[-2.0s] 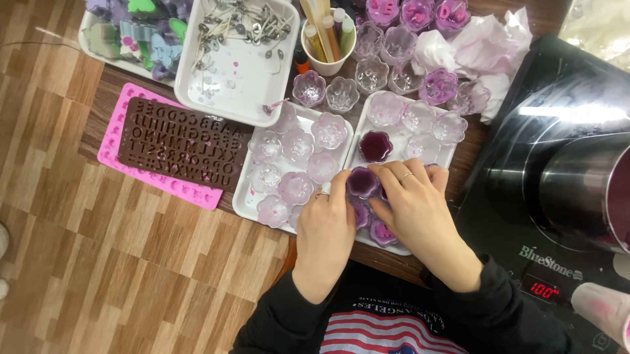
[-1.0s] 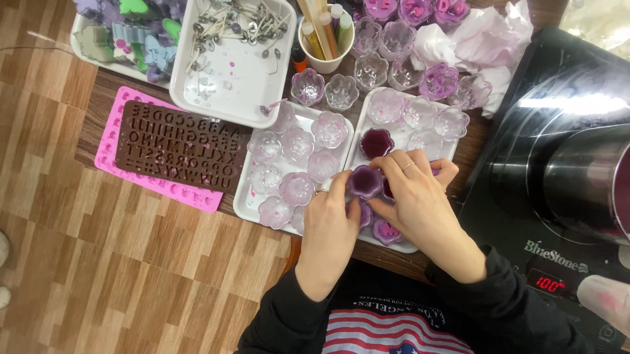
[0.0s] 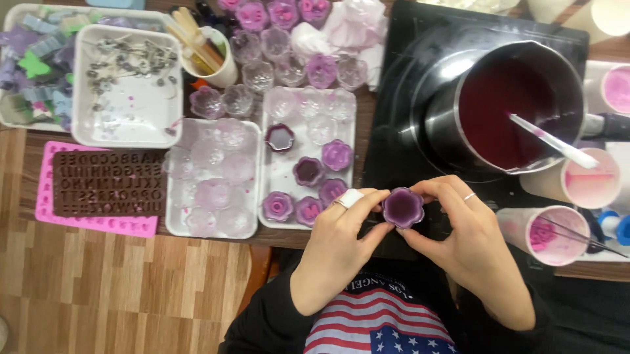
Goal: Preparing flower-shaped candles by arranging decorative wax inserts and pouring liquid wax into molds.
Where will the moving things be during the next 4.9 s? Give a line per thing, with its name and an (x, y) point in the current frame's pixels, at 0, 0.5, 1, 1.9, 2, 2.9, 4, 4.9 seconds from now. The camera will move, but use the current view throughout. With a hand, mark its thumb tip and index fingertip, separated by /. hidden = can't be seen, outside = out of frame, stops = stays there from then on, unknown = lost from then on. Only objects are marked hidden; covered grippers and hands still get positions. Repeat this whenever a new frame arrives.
flower-shaped cup of purple wax: (403, 207) (425, 202) (446, 202) stops
paper cup of pink wax letters: (546, 234) (546, 234) (546, 234) (510, 245) (509, 247) (452, 262) (400, 231) (403, 220)
metal tweezers: (583, 237) (583, 237) (583, 237) (600, 253) (591, 255) (532, 303) (508, 235) (494, 238)
left hand: (391, 225)/(385, 191) (416, 218)/(410, 188) (448, 244)/(443, 198) (567, 284)/(580, 212) (565, 284)/(579, 215) (506, 291)/(507, 252) (438, 253)/(410, 204) (429, 233)/(432, 214)
right hand: (402, 228)/(410, 191) (424, 221)/(434, 187) (464, 257)/(489, 215) outside outside (525, 305)/(548, 299) (526, 236)/(524, 229) (493, 237)/(504, 226)

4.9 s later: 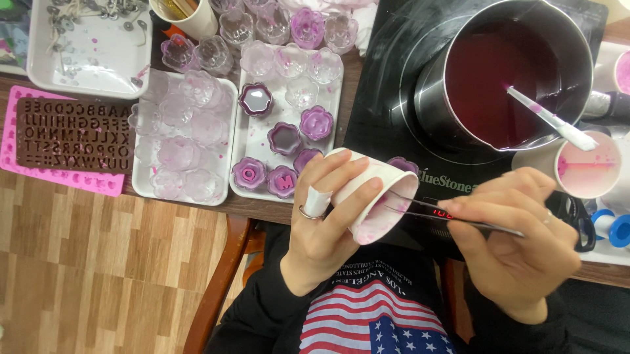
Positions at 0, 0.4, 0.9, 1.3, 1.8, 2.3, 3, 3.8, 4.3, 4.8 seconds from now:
paper cup of pink wax letters: (376, 197) (366, 185) (366, 182) (367, 184) (367, 184) (365, 182) (369, 179) stops
metal tweezers: (455, 216) (435, 190) (435, 193) (432, 196) (423, 210) (407, 220) (429, 200) (427, 199) (434, 203) (424, 199)
left hand: (384, 206)/(377, 180) (378, 195)/(374, 175) (380, 189)/(375, 168) (385, 189)/(374, 172) (388, 188)/(373, 171) (384, 189)/(373, 168) (379, 188)/(374, 164) (382, 189)/(377, 165) (385, 187)/(376, 166) (380, 189)/(381, 169)
right hand: (446, 212)/(458, 200) (434, 189)/(437, 181) (426, 189)/(435, 182) (417, 195)/(427, 183) (407, 203)/(424, 194) (391, 209)/(403, 203) (413, 194)/(428, 185) (410, 193)/(425, 184) (422, 197)/(435, 188) (409, 193)/(420, 186)

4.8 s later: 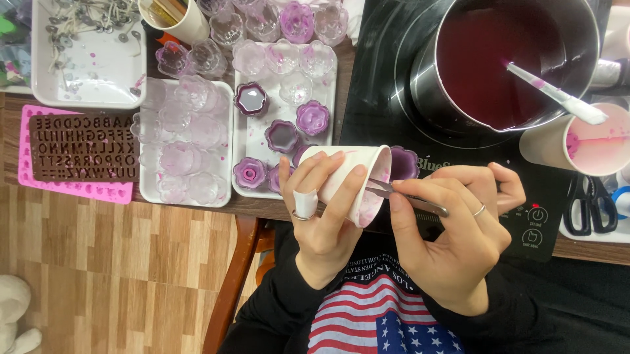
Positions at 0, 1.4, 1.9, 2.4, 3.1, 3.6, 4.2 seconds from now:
paper cup of pink wax letters: (353, 182) (339, 175) (340, 174) (340, 174) (339, 175) (345, 171) (361, 144)
metal tweezers: (404, 197) (463, 179) (446, 172) (442, 170) stops
left hand: (367, 188)/(361, 168) (350, 186)/(335, 159) (350, 185)/(335, 158) (350, 184)/(336, 158) (351, 183)/(336, 158) (349, 184)/(334, 150) (366, 169)/(335, 117)
right hand: (390, 190)/(401, 183) (455, 171)/(460, 177) (434, 168)/(444, 168) (431, 164)/(440, 169) stops

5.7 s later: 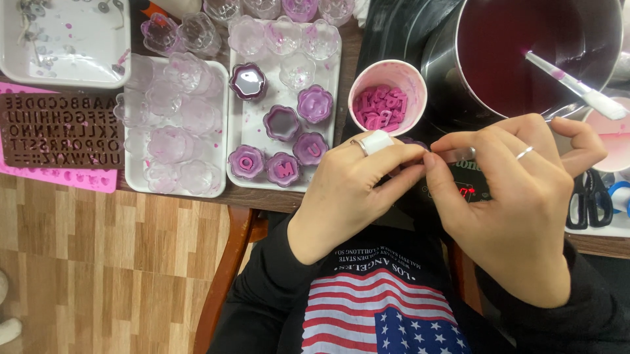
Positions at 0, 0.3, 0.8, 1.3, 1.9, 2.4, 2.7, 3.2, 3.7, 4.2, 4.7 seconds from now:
metal tweezers: (448, 156) (445, 158) (480, 169) (448, 188) stops
left hand: (423, 170)/(419, 150) (420, 171)/(420, 151) (397, 169)/(390, 148) (374, 174)/(369, 159) (375, 172)/(371, 158) (376, 173)/(369, 156) stops
right hand: (430, 154)/(444, 155) (429, 163)/(442, 151) (469, 164)/(478, 161) (448, 182)/(450, 186) (442, 185)/(443, 187) (445, 180)/(446, 187) (444, 180)/(445, 185) (441, 180)/(442, 185) stops

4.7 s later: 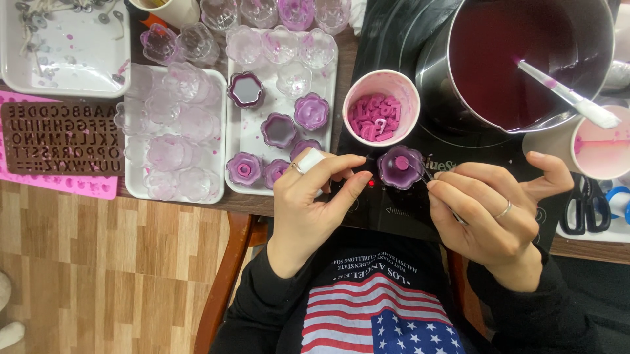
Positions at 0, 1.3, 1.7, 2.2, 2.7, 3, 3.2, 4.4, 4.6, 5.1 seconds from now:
paper cup of pink wax letters: (382, 108) (382, 108) (382, 108) (382, 108) (374, 121) (364, 148) (360, 155) (349, 139) (345, 115) (368, 106)
metal tweezers: (441, 195) (436, 199) (438, 200) (513, 202) (527, 202) (463, 205) (424, 203) (462, 175) (498, 182) (520, 184)
pink wax letter E: hidden hidden hidden hidden hidden hidden hidden (380, 161) (406, 176) (431, 192)
left hand: (367, 176)/(359, 159) (364, 175)/(355, 158) (363, 174)/(354, 156) (382, 160)/(321, 83) (388, 155)/(333, 72) (375, 170)/(348, 119) (373, 175)/(351, 140) (368, 161)/(323, 111) (370, 144)/(319, 84) (373, 150)/(348, 73)
right hand: (432, 185)/(433, 188) (428, 193)/(428, 196) (430, 191)/(431, 195) (496, 197)/(512, 190) (516, 201)/(537, 191) (455, 194)/(473, 186) (407, 194)/(423, 186) (459, 171)/(469, 163) (502, 182)/(508, 178) (546, 192)/(532, 193)

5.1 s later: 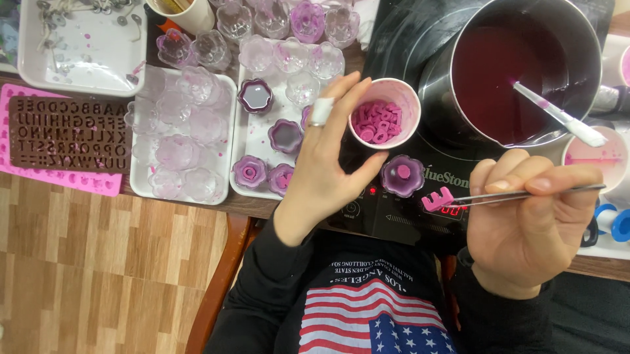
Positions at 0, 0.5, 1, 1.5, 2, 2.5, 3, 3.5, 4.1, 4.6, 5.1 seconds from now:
metal tweezers: (522, 195) (469, 182) (475, 187) (480, 195) (488, 199) (479, 191) (477, 189) (477, 188) (483, 204) (484, 202) (481, 194)
pink wax letter E: (437, 200) (397, 188) (393, 190) (402, 193) (399, 193) (404, 200) (404, 194) (409, 200) (411, 196) (408, 193) (413, 184)
left hand: (383, 156)/(366, 82) (396, 194)/(407, 167) (401, 198)/(397, 174) (409, 201)/(405, 174) (405, 201)/(401, 175) (411, 210)/(407, 183) (408, 203)/(402, 179) (414, 208)/(409, 182) (414, 203)/(423, 177) (414, 203)/(409, 181) (417, 202)/(408, 170)
right hand: (547, 202)/(533, 204) (467, 179)/(474, 171) (488, 185)/(489, 175) (486, 189)/(482, 185) (495, 197)/(498, 192) (491, 185)/(486, 191) (493, 186)/(488, 186) (490, 184)/(483, 182) (480, 195)/(489, 185) (478, 195)/(487, 183) (478, 187)/(485, 178)

